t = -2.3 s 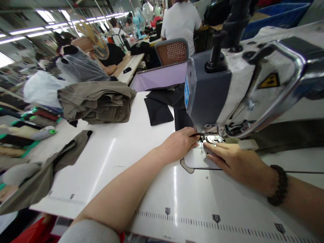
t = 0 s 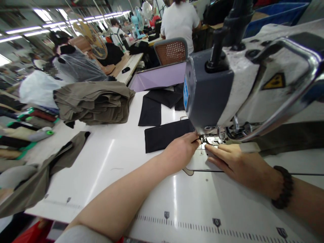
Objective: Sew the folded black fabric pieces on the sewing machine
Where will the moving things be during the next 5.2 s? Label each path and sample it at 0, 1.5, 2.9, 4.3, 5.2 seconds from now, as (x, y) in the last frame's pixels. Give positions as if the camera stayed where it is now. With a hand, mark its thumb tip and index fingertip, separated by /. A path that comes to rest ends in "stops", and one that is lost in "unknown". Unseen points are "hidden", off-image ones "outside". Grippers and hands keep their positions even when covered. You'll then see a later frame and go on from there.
folded black fabric piece: (171, 135) (166, 110) stops
folded black fabric piece with olive reverse: hidden hidden outside (201, 192) (207, 197)
left hand: (198, 147)/(199, 146) (184, 138)/(185, 127) (219, 204)/(240, 185) (167, 198)/(170, 190) (170, 202)/(177, 191)

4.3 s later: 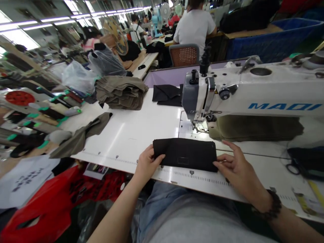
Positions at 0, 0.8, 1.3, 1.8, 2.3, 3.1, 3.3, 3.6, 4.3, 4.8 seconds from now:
left hand: (164, 155)/(166, 152) (165, 157)/(170, 153) (159, 152)/(164, 146) (159, 151)/(164, 146) (159, 151)/(163, 146) (159, 150)/(163, 146) (157, 151)/(161, 147) (156, 152)/(161, 147) (176, 155)/(174, 149) (183, 160)/(178, 143)
right hand: (215, 162)/(220, 143) (211, 165)/(206, 159) (203, 158)/(202, 153) (203, 155)/(202, 153) (203, 155)/(201, 152) (203, 154)/(201, 150) (202, 155)/(202, 150) (201, 155)/(202, 150) (192, 153)/(187, 152) (186, 160)/(183, 148)

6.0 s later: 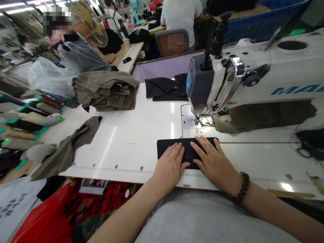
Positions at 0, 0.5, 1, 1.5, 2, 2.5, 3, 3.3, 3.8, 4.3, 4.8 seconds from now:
folded black fabric piece with olive reverse: (187, 153) (184, 128) (186, 119) (187, 116) (186, 115) (186, 114) (186, 112) (186, 114) (184, 110) (182, 107) (181, 105)
left hand: (188, 162)/(184, 148) (184, 130)/(185, 126) (200, 135)/(192, 117) (200, 136)/(194, 121) (200, 134)/(195, 120) (200, 133)/(195, 120) (199, 133)/(194, 121) (197, 137)/(196, 136) (196, 129)/(196, 128) (194, 126)/(195, 124) (194, 126)/(193, 126)
right hand: (196, 158)/(191, 144) (200, 148)/(196, 144) (203, 140)/(200, 137) (204, 137)/(200, 135) (204, 135)/(200, 133) (204, 135)/(200, 133) (204, 135)/(200, 133) (204, 139)/(201, 139) (203, 133)/(199, 130) stops

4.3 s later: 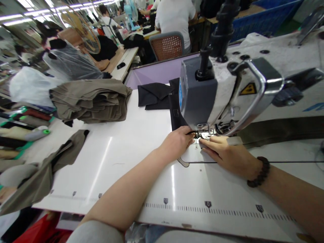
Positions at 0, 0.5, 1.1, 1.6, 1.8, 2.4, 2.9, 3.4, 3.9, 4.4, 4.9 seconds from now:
folded black fabric piece with olive reverse: (178, 117) (178, 115) (171, 153) (171, 153) (171, 151) (168, 138) (167, 130) (165, 129) (177, 150) (183, 149) (187, 136)
left hand: (194, 140)/(194, 138) (193, 140)/(193, 140) (200, 165)/(195, 156) (200, 169)/(200, 165) (199, 168)/(201, 163) (194, 152)/(197, 148) (192, 139)/(192, 140) (186, 138)/(191, 133) (159, 143)/(157, 122) (192, 174)/(194, 157) (194, 152)/(196, 140)
right hand: (205, 148)/(200, 144) (205, 148)/(199, 144) (208, 157)/(203, 152) (207, 167)/(209, 167) (207, 166)/(206, 164) (204, 155)/(200, 147) (205, 152)/(200, 145) (205, 152)/(200, 145) (206, 152)/(201, 146) (206, 159)/(200, 153) (208, 153)/(203, 148)

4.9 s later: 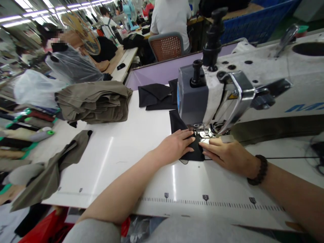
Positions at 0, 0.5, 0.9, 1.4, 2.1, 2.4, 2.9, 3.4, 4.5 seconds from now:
folded black fabric piece with olive reverse: (186, 135) (185, 132) (184, 130) (183, 128) (182, 126) (182, 129) (179, 122) (178, 119) (169, 150)
left hand: (193, 150)/(194, 139) (193, 147)/(195, 137) (192, 146)/(194, 137) (193, 146)/(195, 137) (192, 144)/(194, 135) (194, 151)/(194, 150) (193, 144)/(194, 140) (192, 137)/(194, 136) (196, 164)/(193, 159)
right hand: (205, 151)/(201, 147) (206, 150)/(200, 142) (205, 149)/(199, 142) (205, 148)/(199, 141) (205, 147)/(199, 139) (204, 157)/(200, 153) (202, 152)/(199, 144) (202, 150)/(198, 142) (205, 160)/(200, 154)

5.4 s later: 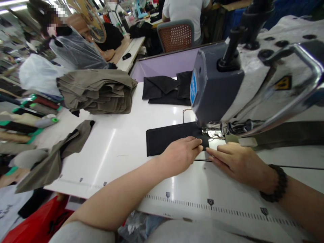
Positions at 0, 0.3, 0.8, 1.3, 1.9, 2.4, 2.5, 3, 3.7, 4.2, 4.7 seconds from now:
folded black fabric piece with olive reverse: (175, 138) (174, 131) (172, 124) (170, 122) (171, 107) stops
black fabric piece with olive reverse: hidden hidden hidden hidden hidden (299, 131) (299, 131) (297, 131) (264, 203) (193, 183) (197, 166)
left hand: (199, 154)/(201, 150) (198, 145)/(200, 143) (197, 135)/(198, 134) (193, 136)/(194, 134) (190, 150)/(193, 146) (199, 197)/(205, 188) (197, 197)/(204, 188) (197, 195)/(203, 187) (230, 228)/(248, 222) (164, 192)/(171, 185) (163, 165)/(163, 161)
right hand: (212, 158)/(208, 154) (209, 154)/(205, 146) (209, 154)/(204, 146) (210, 154)/(205, 145) (249, 144)/(247, 147) (270, 143)/(260, 141) (270, 142)/(261, 142) (278, 135)/(268, 138) outside outside/(229, 199) (232, 177)/(236, 156)

